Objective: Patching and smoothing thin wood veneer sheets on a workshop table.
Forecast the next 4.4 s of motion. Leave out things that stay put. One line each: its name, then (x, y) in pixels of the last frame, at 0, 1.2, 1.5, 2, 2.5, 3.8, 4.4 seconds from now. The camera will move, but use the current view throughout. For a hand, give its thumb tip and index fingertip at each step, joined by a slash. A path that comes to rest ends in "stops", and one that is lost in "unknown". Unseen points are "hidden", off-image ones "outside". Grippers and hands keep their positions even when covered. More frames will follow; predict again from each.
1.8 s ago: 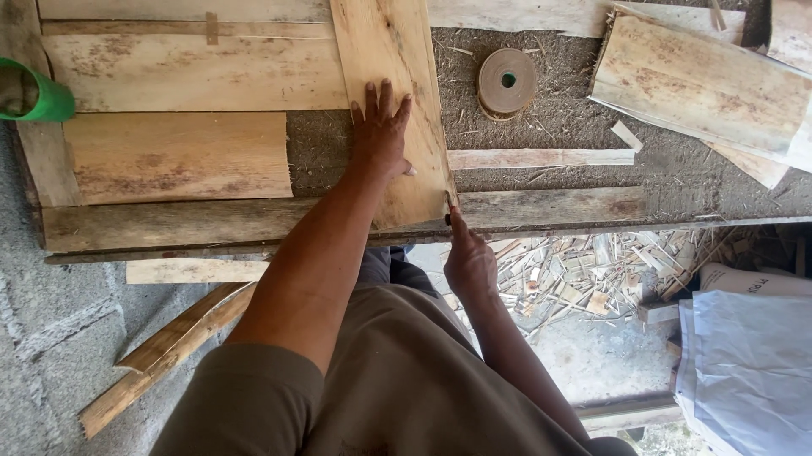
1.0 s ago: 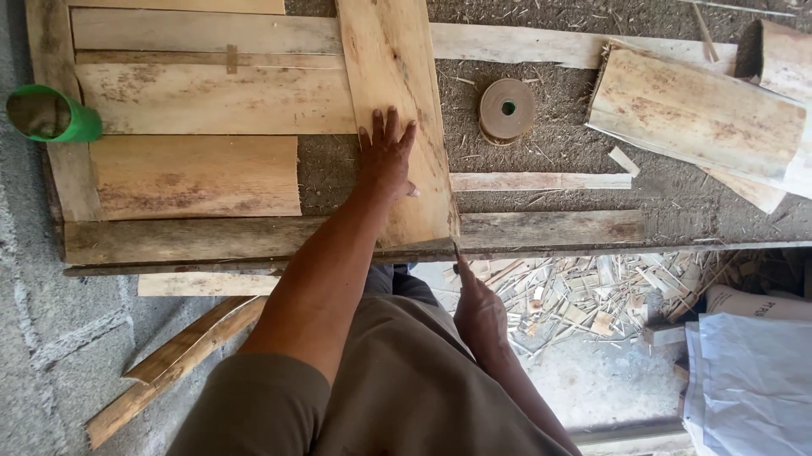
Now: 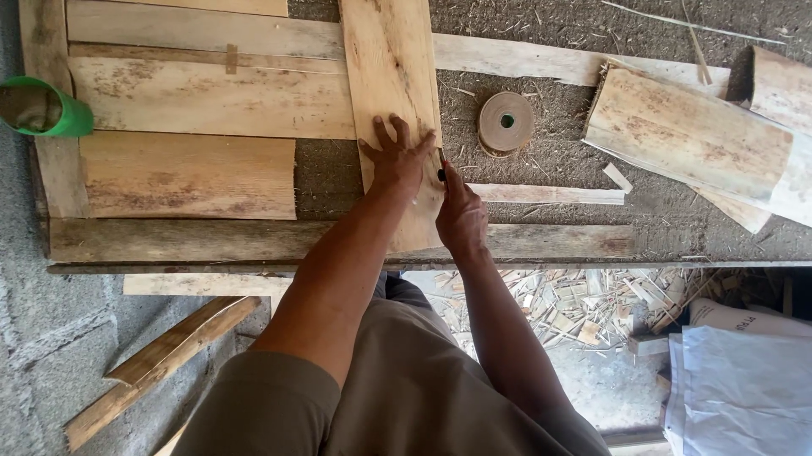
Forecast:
red utility knife: (443, 168) (439, 195) (444, 215) (449, 246) (459, 201) (435, 160) (440, 216)
left hand: (412, 169)/(432, 129) (413, 155)/(432, 128) (405, 160)/(431, 126) (405, 164)/(430, 126) (403, 167)/(418, 119) stops
right hand: (449, 187)/(447, 160) (449, 214)/(442, 188) (458, 243)/(448, 207) (457, 276)/(453, 245) (465, 220)/(462, 200) (448, 191)/(439, 154) (454, 253)/(447, 208)

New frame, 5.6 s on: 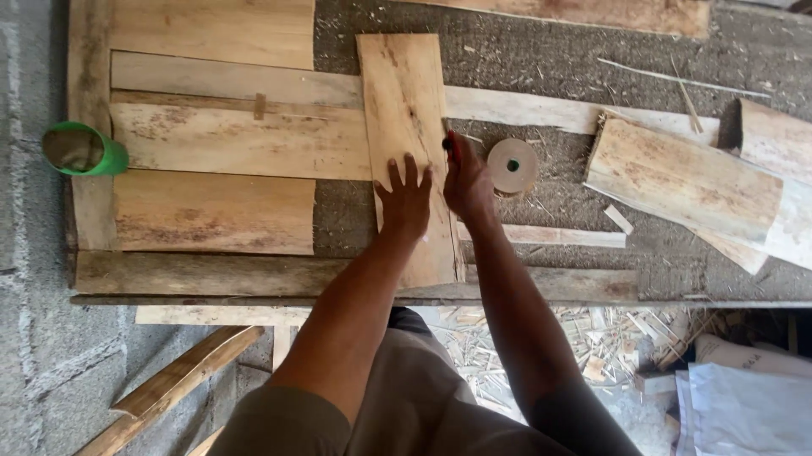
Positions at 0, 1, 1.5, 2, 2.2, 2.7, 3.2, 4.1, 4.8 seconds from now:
wide pale veneer sheet with dark streak: (409, 152) (408, 149) (408, 148) (405, 148) (406, 150) (408, 152) (409, 160) (421, 173) (437, 180)
red utility knife: (447, 138) (437, 49) (434, 49) (435, 82) (438, 102) (473, 162) (498, 196) (644, 239) (617, 248)
thin veneer sliver: hidden hidden hidden (449, 150) (449, 150) (449, 153) (464, 148) (647, 192) (649, 187)
left hand: (417, 199)/(427, 165) (412, 199)/(431, 159) (412, 199)/(430, 159) (412, 201)/(430, 160) (416, 200)/(428, 161) (421, 202)/(429, 162) (417, 213)/(430, 170) (434, 243)/(414, 186) (417, 235)/(403, 228)
right hand: (454, 158)/(450, 132) (451, 75)/(440, 42) (448, 73)/(439, 41) (452, 111)/(439, 77) (450, 136)/(445, 99) (461, 188)/(459, 150) (471, 217)/(487, 215) (598, 236)/(637, 230) (489, 217)/(488, 218)

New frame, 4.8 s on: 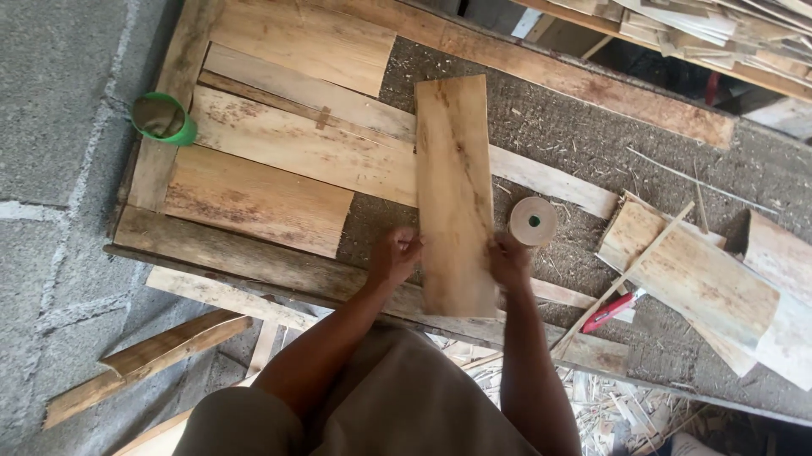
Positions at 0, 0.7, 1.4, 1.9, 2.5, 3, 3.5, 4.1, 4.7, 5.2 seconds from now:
wide pale veneer sheet with dark streak: (454, 194) (436, 262) (436, 262) (436, 262) (436, 262) (436, 262) (436, 262) (435, 261) (500, 150) (505, 75)
long narrow whitish veneer strip: (507, 166) (507, 166) (476, 150) (470, 144) (464, 141) (465, 141) (472, 143) (493, 158) stops
left hand: (423, 238)/(411, 230) (312, 120)/(301, 106) (334, 95)/(317, 68) (334, 95)/(316, 70) (278, 63)/(221, 50) (281, 67)/(223, 50) (281, 64)/(224, 49) (396, 62)/(373, 22) (379, 60)/(371, 31) (385, 57)/(373, 27)
right hand: (490, 241)/(488, 243) (492, 228)/(491, 228) (500, 155)/(502, 122) (498, 151)/(499, 117) (502, 152)/(502, 121) (502, 150)/(502, 120) (497, 152)/(502, 114) (452, 236)/(454, 229) (561, 127)/(548, 133) (536, 43)/(535, 49)

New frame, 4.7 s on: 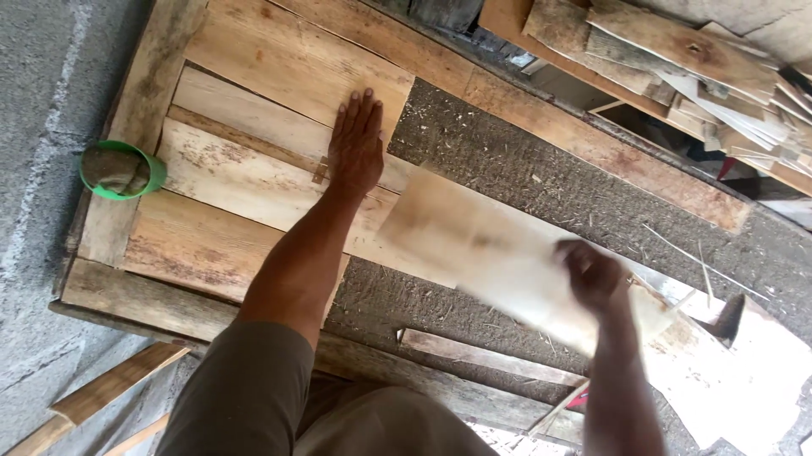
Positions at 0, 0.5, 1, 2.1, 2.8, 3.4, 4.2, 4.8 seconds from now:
wide pale veneer sheet with dark streak: (507, 260) (521, 166) (511, 161) (504, 166) (500, 160) stops
left hand: (382, 132)/(377, 98) (390, 131)/(380, 95) (397, 135)/(380, 95) (401, 131)/(393, 96) (401, 131)/(396, 96) (399, 129)/(398, 97) (398, 129)/(398, 96) (419, 137)/(408, 93)
right hand: (576, 252)/(560, 254) (560, 141)/(556, 143) (542, 138)/(545, 138) (608, 211)/(618, 214) (602, 207)/(611, 209) (592, 206)/(603, 206) (582, 202)/(609, 207) (583, 197)/(613, 199)

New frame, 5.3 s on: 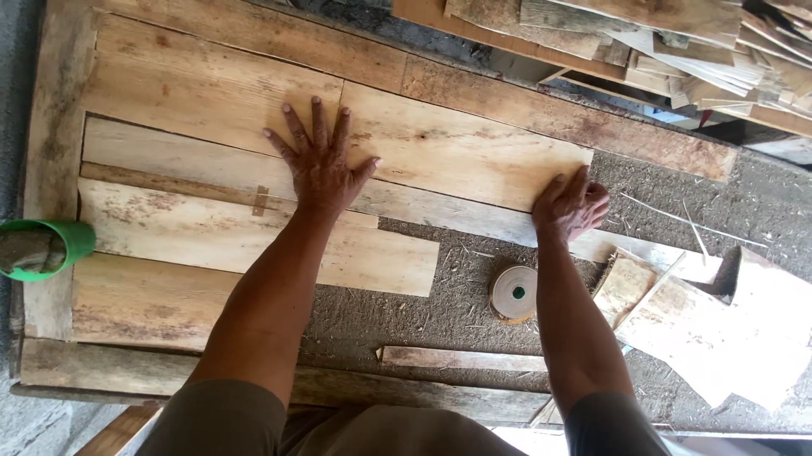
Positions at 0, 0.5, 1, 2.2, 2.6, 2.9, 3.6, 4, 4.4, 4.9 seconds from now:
long narrow whitish veneer strip: (464, 215) (464, 215) (464, 215) (470, 212) (469, 213) (470, 211) (444, 196) stops
left hand: (379, 161)/(344, 106) (378, 161)/(341, 106) (378, 160)/(343, 106) (380, 155)/(345, 100) (380, 155)/(344, 100) (380, 153)/(344, 100) (375, 153)/(333, 98) (314, 134)/(274, 103) (311, 147)/(310, 115) (278, 143)/(231, 114)
right hand: (562, 173)/(588, 165) (497, 144)/(533, 112) (502, 146)/(533, 113) (551, 245)/(560, 211) (552, 243)/(562, 216) (549, 243)/(561, 212) (459, 197)/(484, 160) (448, 194)/(473, 157) stops

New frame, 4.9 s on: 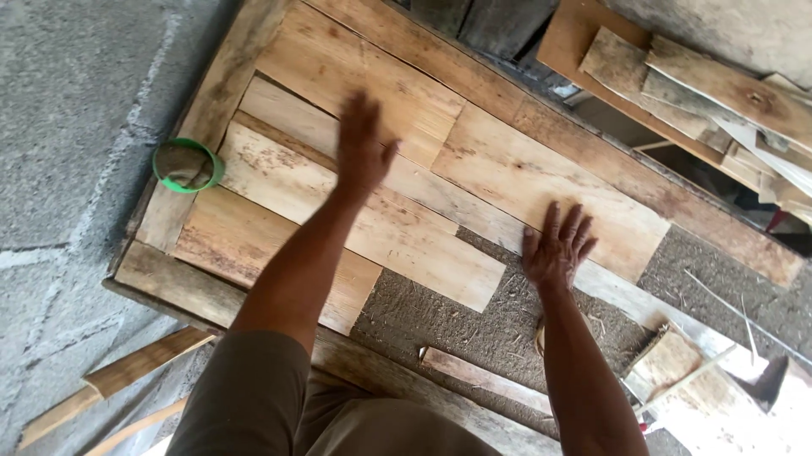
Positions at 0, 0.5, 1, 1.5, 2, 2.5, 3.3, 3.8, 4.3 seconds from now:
left hand: (400, 137)/(380, 100) (367, 119)/(317, 66) (343, 98)/(307, 66) (347, 102)/(288, 60) (348, 96)/(280, 54) (335, 85)/(281, 57) (356, 282)/(330, 248) (389, 365)/(380, 334) (437, 381)/(437, 360)
right hand: (527, 226)/(557, 199) (529, 225)/(558, 197) (530, 223)/(560, 194) (530, 220)/(558, 191) (530, 218)/(560, 190) (531, 220)/(560, 192) (543, 231)/(577, 205) (475, 350)/(483, 336) (556, 427)/(573, 423)

